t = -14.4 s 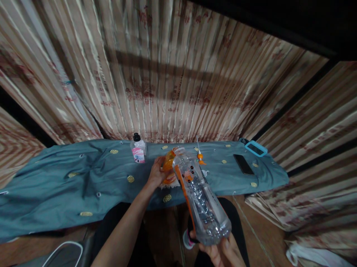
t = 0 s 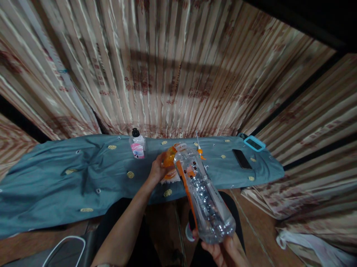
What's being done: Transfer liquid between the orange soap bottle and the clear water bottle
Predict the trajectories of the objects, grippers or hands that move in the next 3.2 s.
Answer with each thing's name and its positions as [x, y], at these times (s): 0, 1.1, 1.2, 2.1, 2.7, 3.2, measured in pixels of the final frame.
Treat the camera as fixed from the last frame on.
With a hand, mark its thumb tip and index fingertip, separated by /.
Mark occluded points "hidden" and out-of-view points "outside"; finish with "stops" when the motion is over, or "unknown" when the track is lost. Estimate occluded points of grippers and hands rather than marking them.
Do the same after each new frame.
right hand: [224, 237]/[212, 220] [221, 237]/[211, 222] [224, 236]/[212, 221] [225, 215]/[210, 207] [226, 214]/[210, 206] [229, 218]/[214, 211]

